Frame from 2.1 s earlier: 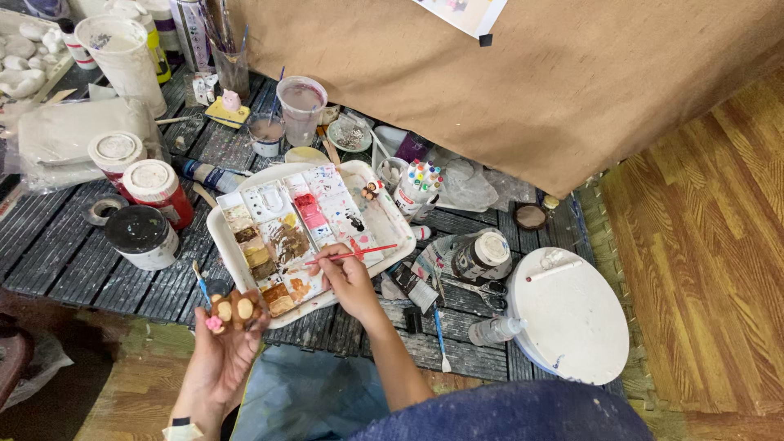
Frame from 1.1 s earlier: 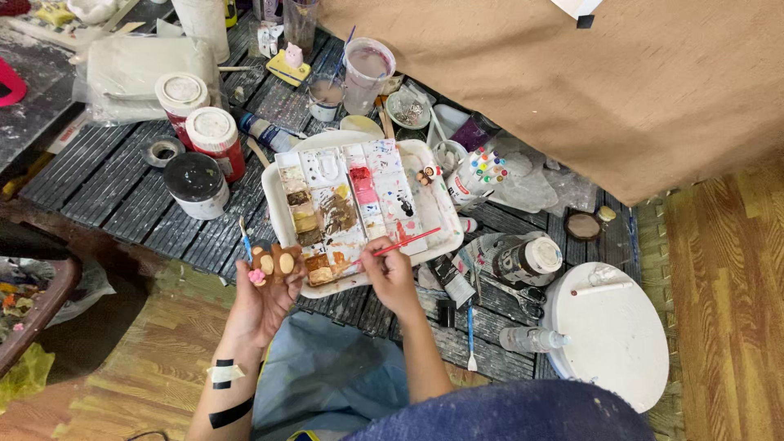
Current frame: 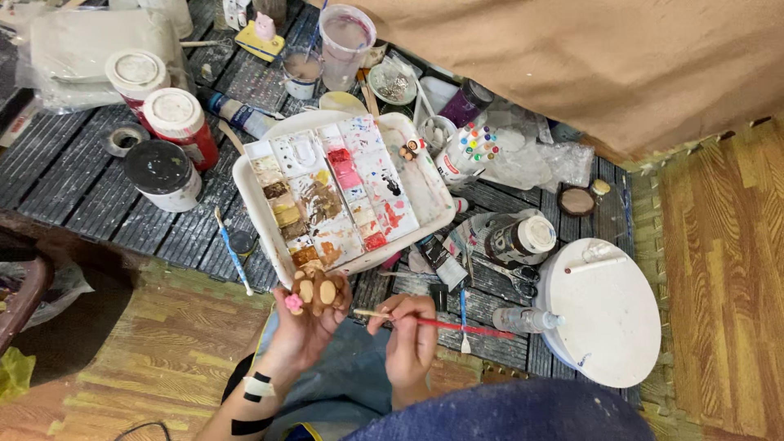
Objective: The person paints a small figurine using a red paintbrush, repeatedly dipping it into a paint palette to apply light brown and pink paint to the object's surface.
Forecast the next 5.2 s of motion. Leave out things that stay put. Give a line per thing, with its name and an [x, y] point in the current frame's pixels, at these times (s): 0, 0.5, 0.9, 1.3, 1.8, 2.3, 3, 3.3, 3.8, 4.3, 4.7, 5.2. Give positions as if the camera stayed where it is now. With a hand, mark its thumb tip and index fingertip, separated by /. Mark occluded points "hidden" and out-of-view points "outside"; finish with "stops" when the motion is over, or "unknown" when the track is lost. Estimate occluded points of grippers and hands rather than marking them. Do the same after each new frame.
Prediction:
brown monkey figurine with pink bow: [317, 292] [330, 298] [330, 302] [333, 302] stops
red paintbrush: [434, 322] [422, 345] [422, 343] [427, 344] [424, 346] [422, 346] [426, 350] [438, 349] [438, 354] [439, 354] [432, 357] [425, 353]
left hand: [272, 280]/[337, 274] [285, 299]/[345, 278] [291, 302]/[345, 283] [294, 301]/[338, 282] [310, 301]/[347, 288] [306, 304]/[350, 287] [310, 305]/[351, 291] [291, 304]/[351, 297] [297, 296]/[350, 304] [301, 295]/[350, 300] [291, 300]/[349, 301] [299, 303]/[353, 294]
right hand: [408, 315]/[400, 312] [402, 333]/[402, 323] [400, 318]/[406, 315] [405, 319]/[413, 316] [403, 323]/[414, 320] [401, 324]/[411, 320] [398, 330]/[407, 328] [405, 328]/[413, 324] [401, 335]/[408, 336] stops

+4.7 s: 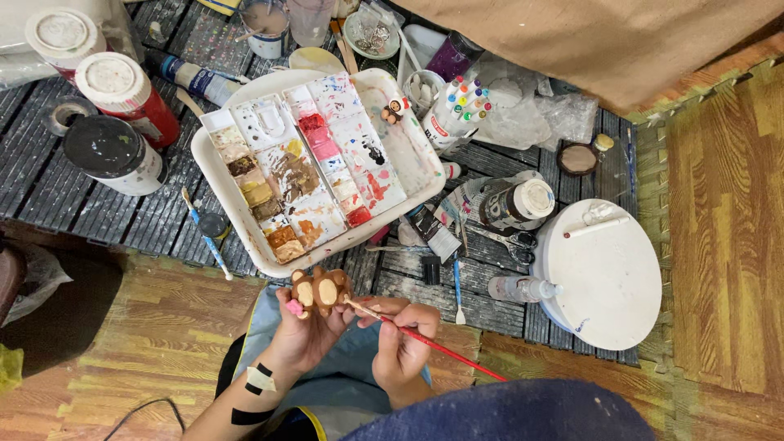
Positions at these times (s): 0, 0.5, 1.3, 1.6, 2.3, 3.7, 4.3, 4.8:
brown monkey figurine with pink bow: [317, 292] [321, 292] [316, 291] [316, 291] [323, 303] [327, 308] [324, 306] [321, 304]
red paintbrush: [425, 341] [417, 338] [419, 339] [425, 336] [437, 326] [439, 339] stops
left hand: [274, 288]/[337, 284] [283, 290]/[341, 275] [277, 289]/[336, 273] [282, 289]/[335, 277] [311, 303]/[333, 296] [320, 324]/[333, 313] [298, 315]/[326, 317] [313, 311]/[332, 300]
right hand: [389, 321]/[399, 317] [388, 319]/[400, 315] [383, 320]/[395, 316] [390, 315]/[399, 312] [406, 313]/[406, 309] [398, 317]/[405, 314] [398, 321]/[403, 320] [394, 322]/[403, 318]

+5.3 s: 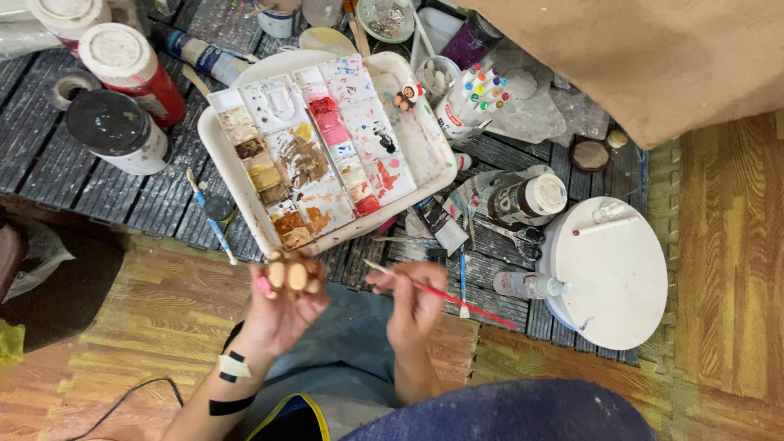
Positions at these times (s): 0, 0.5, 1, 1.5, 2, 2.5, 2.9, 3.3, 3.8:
brown monkey figurine with pink bow: [288, 276] [248, 274] [301, 282] [323, 301] [329, 298] [338, 295] [329, 286] [298, 277] [253, 270]
red paintbrush: [440, 294] [391, 266] [363, 289] [377, 293] [382, 290] [390, 288] [387, 294] [421, 266] [359, 227]
left hand: [249, 262]/[307, 259] [207, 285]/[244, 250] [263, 287]/[300, 265] [295, 299]/[319, 277] [328, 332]/[321, 268] [334, 326]/[333, 267] [331, 314]/[325, 260] [294, 307]/[300, 258] [247, 299]/[255, 251]
right hand: [401, 273]/[406, 273] [350, 242]/[338, 237] [309, 304]/[345, 278] [325, 325]/[358, 287] [335, 324]/[366, 281] [341, 320]/[373, 273] [338, 316]/[365, 275] [385, 246]/[366, 241] [318, 227]/[323, 224]

